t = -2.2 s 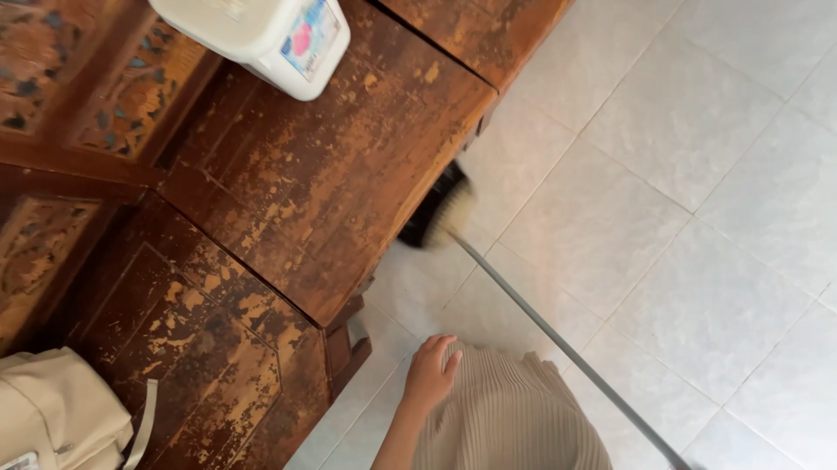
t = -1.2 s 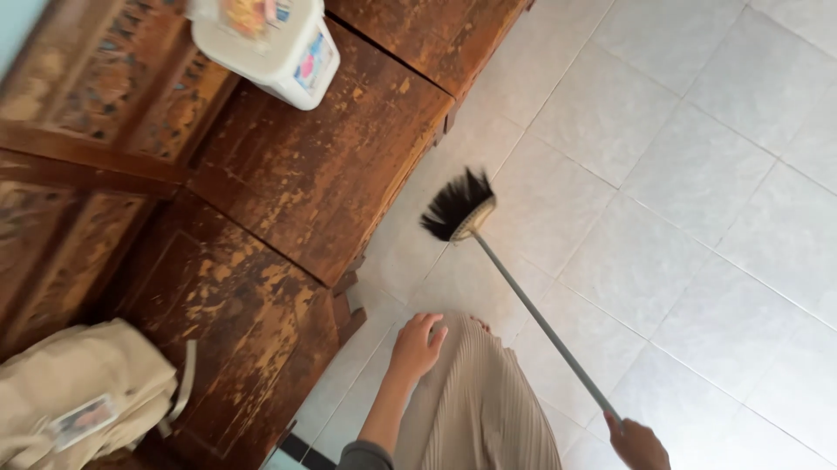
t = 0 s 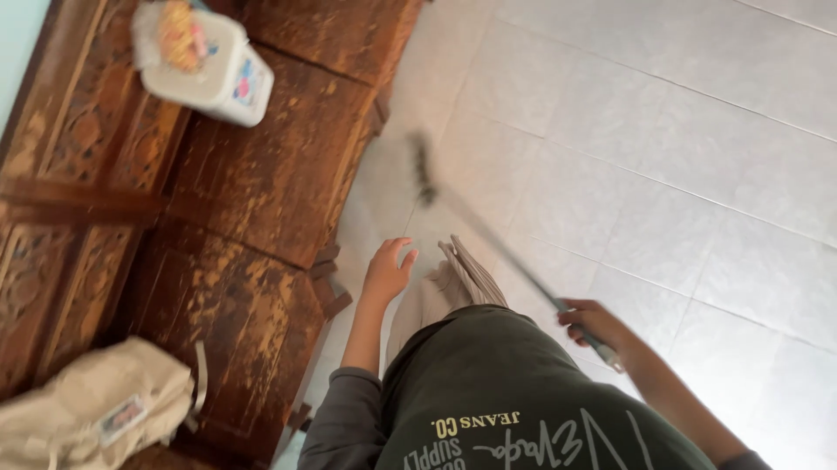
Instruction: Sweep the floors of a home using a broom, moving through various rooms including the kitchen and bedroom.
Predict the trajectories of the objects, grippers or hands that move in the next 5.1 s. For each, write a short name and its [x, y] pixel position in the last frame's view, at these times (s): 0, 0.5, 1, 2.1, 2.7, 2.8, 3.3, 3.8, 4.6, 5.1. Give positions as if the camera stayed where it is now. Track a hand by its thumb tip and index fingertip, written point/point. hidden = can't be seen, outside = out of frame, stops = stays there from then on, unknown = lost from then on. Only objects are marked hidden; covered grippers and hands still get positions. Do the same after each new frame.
broom with grey handle and black bristles: [504, 251] [552, 197] [515, 147] [540, 95] [431, 53] [424, 50] [471, 90] [430, 88] [587, 75] [481, 73]
left hand: [414, 252]/[409, 240] [432, 204]/[430, 195] [411, 120]/[404, 96] [465, 48]/[457, 40] [435, 74]/[429, 68] [434, 76]/[428, 71] [449, 74]/[444, 72] [440, 77]/[435, 73] [458, 28]/[452, 26] outside
right hand: [558, 314]/[554, 304] [589, 248]/[586, 249] [547, 210]/[547, 208] [598, 160]/[599, 173] [481, 88]/[489, 95] [463, 77]/[471, 84] [543, 148]/[552, 158] [515, 124]/[527, 127] [665, 105]/[681, 123] [540, 98]/[538, 107]

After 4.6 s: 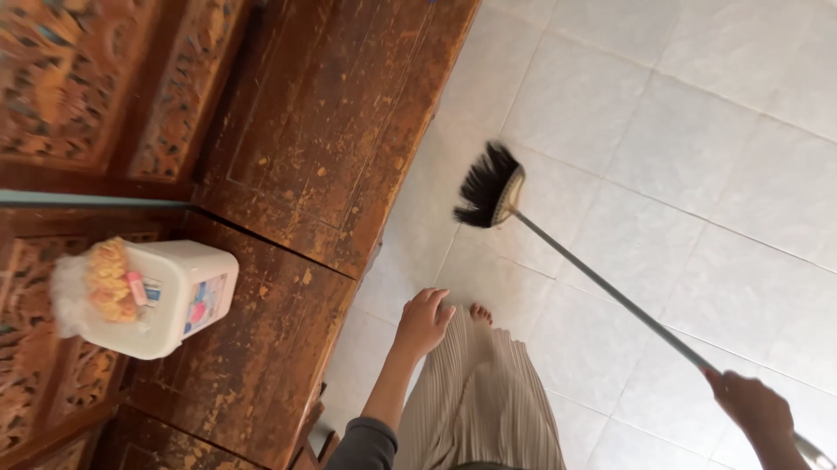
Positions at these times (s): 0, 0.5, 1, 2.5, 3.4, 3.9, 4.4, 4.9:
broom with grey handle and black bristles: [608, 289] [478, 357] [631, 303] [437, 340] [564, 371] [418, 388] [594, 326] [332, 281]
left hand: [451, 310]/[444, 292] [460, 348]/[452, 321] [464, 365]/[455, 335] [423, 360]/[406, 327] [405, 357]/[384, 325] [392, 351]/[375, 320] [362, 301]/[351, 267] [326, 283]/[318, 251]
right hand: [703, 378]/[721, 403] [549, 415]/[546, 421] [641, 372]/[645, 365] [587, 436]/[559, 416] outside [549, 460]/[527, 436] outside [440, 355]/[427, 337]

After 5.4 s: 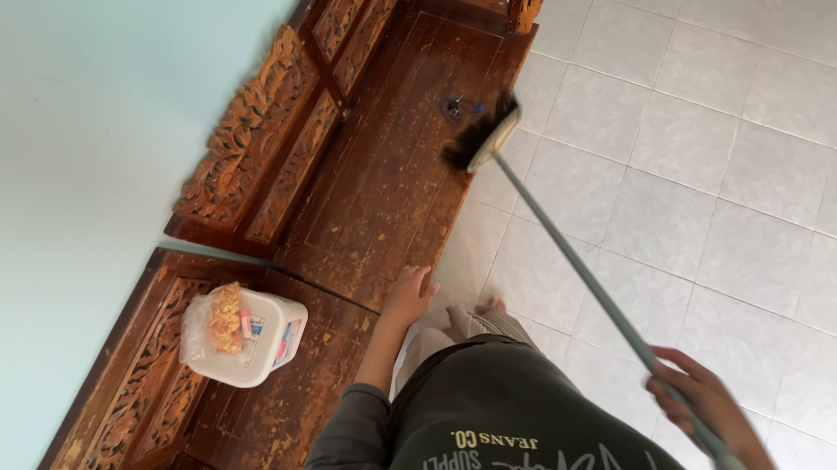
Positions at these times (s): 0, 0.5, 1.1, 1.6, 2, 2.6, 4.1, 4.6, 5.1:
broom with grey handle and black bristles: [582, 270] [520, 120] [521, 86] [514, 131] [516, 108] [494, 99] hidden [457, 193] [488, 91]
keys on a blue cord: [458, 108] [458, 108] [458, 108] [466, 112] [465, 138] [397, 218] [263, 331] stops
left hand: [435, 284]/[425, 266] [467, 199]/[455, 184] [484, 123]/[459, 111] [485, 115]/[467, 103] [463, 147]/[458, 142] [392, 213]/[390, 215] [293, 279]/[273, 285] [360, 191]/[347, 190] [422, 127]/[398, 116]
right hand: [661, 361]/[644, 353] [596, 183]/[580, 183] [588, 123]/[577, 130] [609, 192]/[603, 191] [602, 158]/[594, 162] [578, 141]/[569, 145] unknown

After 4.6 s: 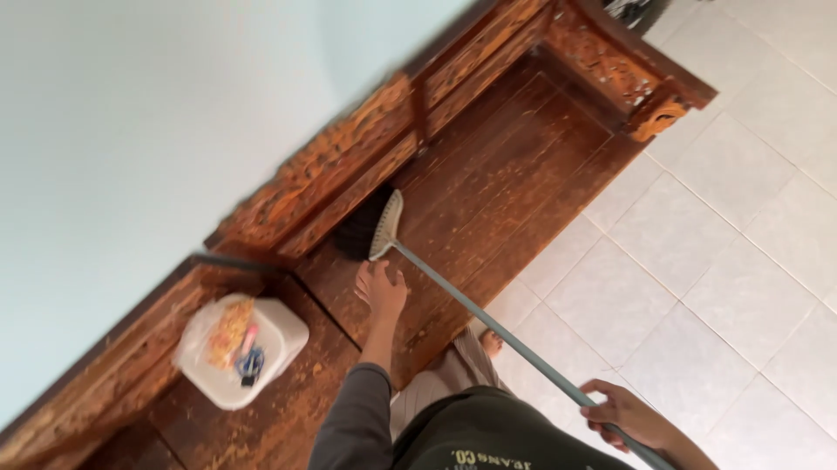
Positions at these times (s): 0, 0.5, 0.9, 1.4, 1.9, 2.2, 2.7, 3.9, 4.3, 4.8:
broom with grey handle and black bristles: [494, 326] [571, 234] [605, 219] [646, 351] [558, 300] [645, 391] [539, 369] [579, 388] [646, 408] [647, 367]
left hand: [398, 273]/[387, 263] [488, 244]/[467, 219] [514, 247]/[499, 225] [528, 264]/[521, 243] [525, 271]/[520, 246] [514, 274]/[508, 252] [534, 291]/[531, 267] [563, 325]/[561, 301] [604, 331]/[603, 303] [623, 312]/[622, 287]
right hand: [582, 411]/[578, 401] [622, 312]/[612, 328] [623, 274]/[614, 276] outside [568, 384]/[558, 366] outside/[618, 468] outside/[569, 449] [579, 443]/[580, 436] outside/[641, 462] [646, 417]/[645, 410]

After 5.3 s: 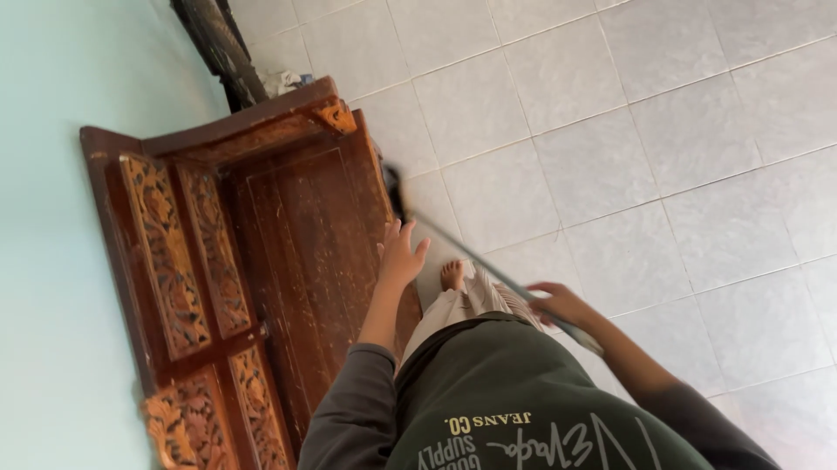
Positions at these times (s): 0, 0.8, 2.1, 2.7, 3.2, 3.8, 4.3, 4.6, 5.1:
broom with grey handle and black bristles: [477, 258] [501, 223] [624, 448] [591, 200] [678, 383] [670, 359] [758, 325] outside [807, 320]
left hand: [427, 239]/[412, 220] [416, 212]/[406, 194] [553, 245]/[555, 219] [571, 169]/[576, 147] [640, 221]/[650, 203] [715, 257]/[724, 239] [751, 276]/[757, 258] [781, 279]/[788, 262] outside
right hand: [530, 305]/[523, 292] [536, 273]/[538, 259] [614, 458]/[610, 465] [574, 218]/[573, 222] [624, 426]/[624, 427] [622, 367]/[628, 353] [731, 372]/[719, 373] outside [775, 331]/[770, 334]

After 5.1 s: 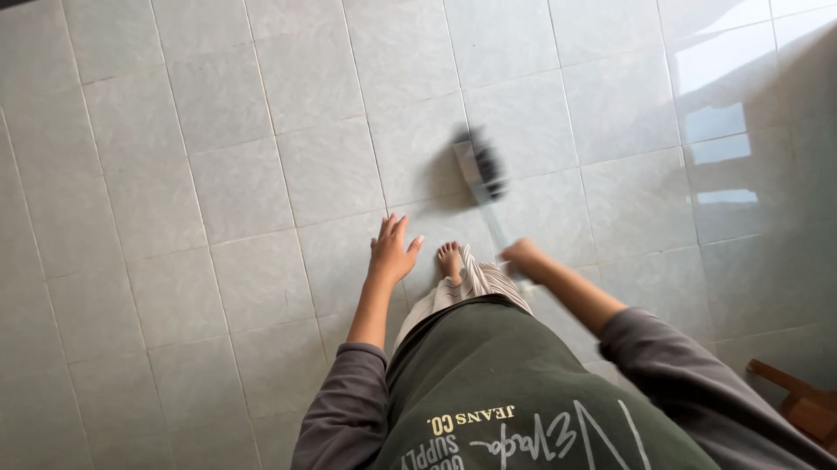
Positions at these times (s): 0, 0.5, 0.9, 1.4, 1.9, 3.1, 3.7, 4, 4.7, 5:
broom with grey handle and black bristles: [494, 225] [455, 179] [645, 87] [480, 105] [489, 25] outside outside outside outside outside
left hand: [422, 239]/[405, 216] [398, 182]/[383, 163] [409, 139]/[392, 121] [416, 85]/[397, 75] [420, 48]/[400, 39] outside outside outside outside outside
right hand: [501, 256]/[504, 263] [507, 215]/[504, 213] [656, 128]/[655, 140] [491, 131]/[495, 138] [543, 48]/[537, 56] outside outside outside outside outside

